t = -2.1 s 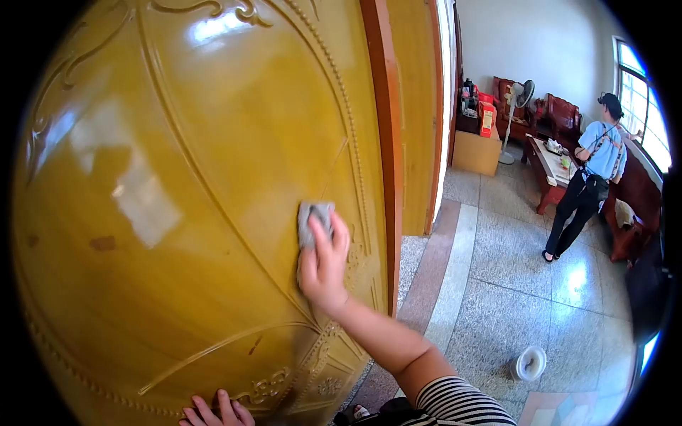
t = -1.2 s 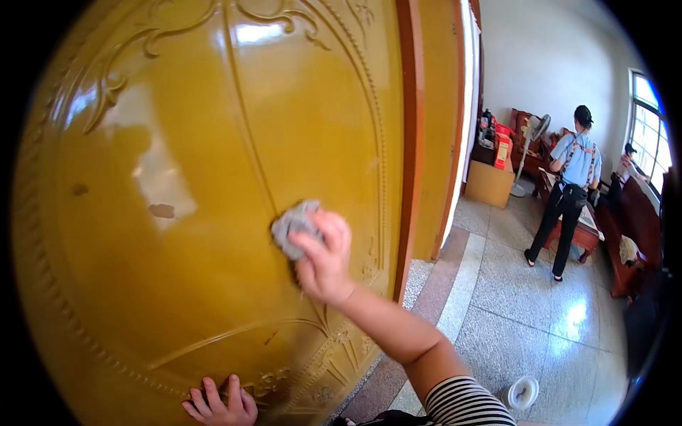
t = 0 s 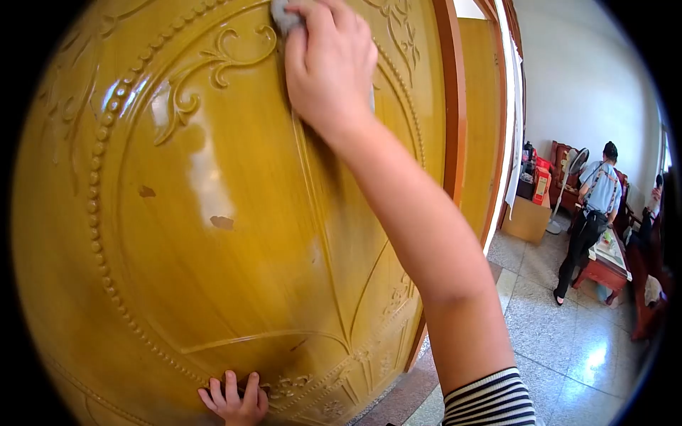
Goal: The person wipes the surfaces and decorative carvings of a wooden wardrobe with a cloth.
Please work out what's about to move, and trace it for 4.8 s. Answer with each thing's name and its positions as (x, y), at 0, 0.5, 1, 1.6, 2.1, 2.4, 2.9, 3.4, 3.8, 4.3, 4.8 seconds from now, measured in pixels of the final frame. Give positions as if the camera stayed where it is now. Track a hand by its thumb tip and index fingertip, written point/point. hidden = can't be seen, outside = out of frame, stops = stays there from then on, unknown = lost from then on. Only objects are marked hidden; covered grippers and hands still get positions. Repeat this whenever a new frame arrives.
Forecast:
gray cloth: (286, 15) (426, 143) (226, 41) (317, 381) (66, 142) (176, 410) (66, 306) (324, 380) (265, 316) (346, 382) (313, 391)
left hand: (249, 390)/(249, 378) outside/(261, 415) outside outside outside outside outside/(243, 425) outside outside outside outside/(305, 424)
right hand: (298, 46)/(298, 17) (419, 164)/(426, 142) (237, 106)/outside (314, 388)/(304, 380) (87, 187)/(70, 108) outside (122, 335)/(79, 319) (332, 390)/(322, 391) (286, 349)/(278, 333) (344, 397)/(342, 386) (318, 401)/(308, 390)

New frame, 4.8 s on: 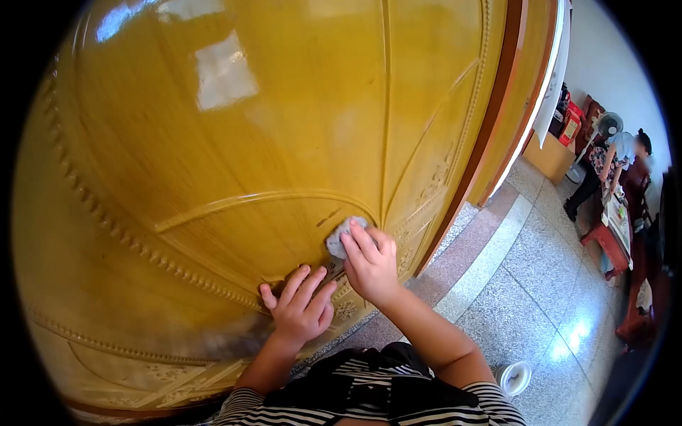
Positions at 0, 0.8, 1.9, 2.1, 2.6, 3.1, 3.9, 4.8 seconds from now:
gray cloth: (345, 236) (340, 232) (329, 203) (312, 192) (311, 192) (390, 224) (393, 187) (436, 156)
left hand: (325, 296)/(330, 285) (329, 291)/(331, 279) (379, 244)/(346, 204) (376, 232)/(342, 192) (360, 236)/(323, 200) (397, 268)/(383, 239) (376, 228)/(372, 201) (361, 214)/(364, 179)
right hand: (349, 254)/(341, 232) (347, 249)/(340, 227) (329, 230)/(318, 200) (327, 228)/(314, 197) (312, 229)/(296, 196) (398, 236)/(398, 217) (394, 209)/(392, 190) (431, 171)/(437, 150)

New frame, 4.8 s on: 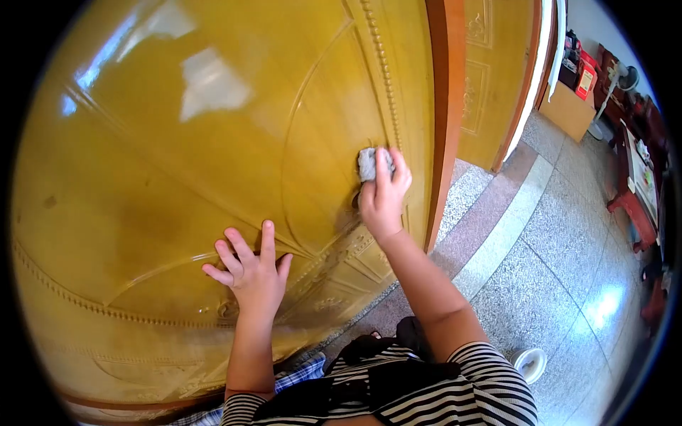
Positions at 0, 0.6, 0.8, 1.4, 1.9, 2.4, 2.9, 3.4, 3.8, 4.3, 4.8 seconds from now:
gray cloth: (374, 165) (366, 124) (383, 180) (372, 159) (384, 161) (403, 159) (373, 171) (369, 185) (366, 186) (379, 181) (375, 188)
right hand: (372, 185)/(373, 158) (363, 158)/(366, 131) (376, 200)/(378, 181) (366, 184)/(369, 158) (383, 184)/(380, 162) (412, 181)/(396, 162) (383, 194)/(374, 170) (374, 208)/(364, 185) (371, 213)/(362, 188) (388, 204)/(378, 179) (385, 210)/(374, 187)

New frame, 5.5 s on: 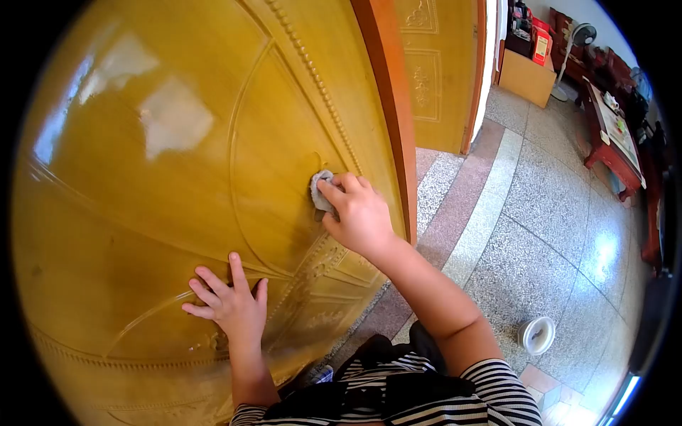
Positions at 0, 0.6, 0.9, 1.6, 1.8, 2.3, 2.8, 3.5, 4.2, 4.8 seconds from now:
gray cloth: (323, 191) (348, 191) (350, 221) (349, 215) (339, 214) (348, 206) (392, 257) (420, 235) (383, 246) (341, 222)
right hand: (329, 219)/(318, 191) (350, 210)/(347, 187) (348, 215)/(343, 190) (347, 214)/(343, 187) (338, 212)/(337, 183) (354, 215)/(345, 195) (400, 236)/(371, 222) (439, 219)/(430, 211) (393, 215)/(374, 215) (340, 231)/(341, 210)

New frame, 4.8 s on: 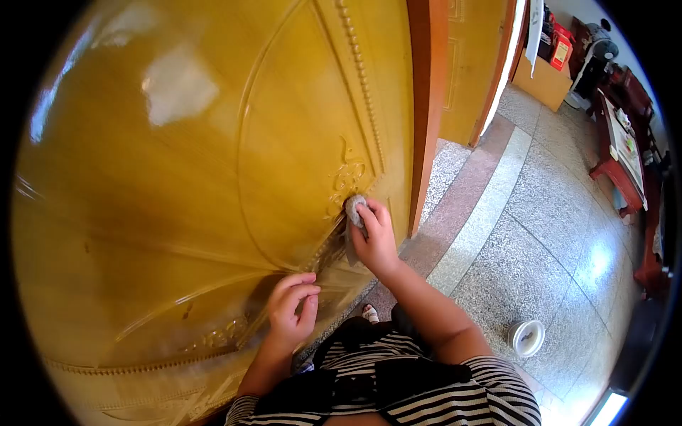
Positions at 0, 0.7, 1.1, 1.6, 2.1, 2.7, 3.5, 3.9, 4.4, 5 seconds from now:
gray cloth: (356, 215) (349, 206) (352, 210) (343, 238) (365, 201) (361, 205) (364, 213) (357, 205) (369, 196) (368, 220)
left hand: (314, 294)/(315, 289) (318, 294)/(318, 290) (309, 299)/(309, 296) (309, 298)/(310, 295) (328, 291)/(328, 287) (309, 293)/(310, 290) (327, 293)/(327, 290) (338, 291)/(339, 287) (337, 293)/(338, 288) (347, 301)/(349, 296)
right hand: (353, 224)/(358, 202) (351, 223)/(342, 205) (358, 228)/(340, 210) (339, 234)/(339, 205) (376, 220)/(361, 199) (374, 221)/(359, 198) (372, 226)/(354, 206) (365, 223)/(350, 201) (373, 211)/(364, 186) (372, 223)/(369, 199)

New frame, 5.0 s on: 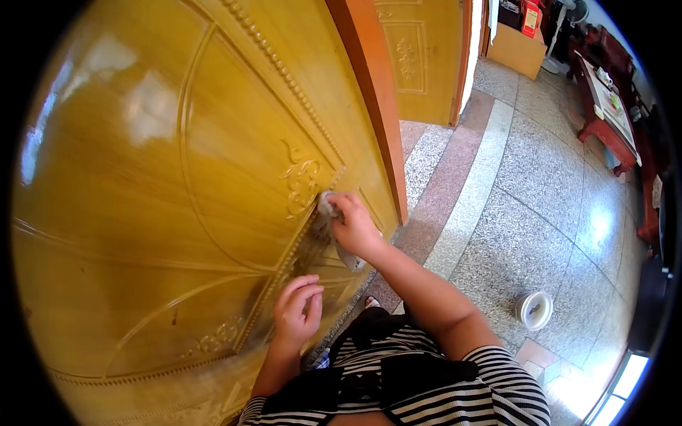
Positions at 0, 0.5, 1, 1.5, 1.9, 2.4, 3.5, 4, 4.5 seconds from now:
gray cloth: (332, 213) (317, 186) (322, 216) (311, 212) (314, 215) (302, 228) (269, 242) (376, 191) (358, 196)
left hand: (317, 293)/(318, 288) (313, 293)/(314, 290) (316, 300)/(316, 296) (313, 304)/(313, 300) (304, 305)/(305, 302) (294, 299)/(293, 295) (238, 309)/(224, 299) (253, 303)/(246, 293) (232, 289)/(230, 272)
right hand: (338, 216)/(330, 193) (334, 201)/(316, 181) (330, 228)/(319, 206) (314, 227)/(305, 205) (324, 228)/(304, 209) (302, 239)/(288, 219) (262, 260)/(240, 243) (348, 200)/(333, 176) (342, 201)/(343, 173)

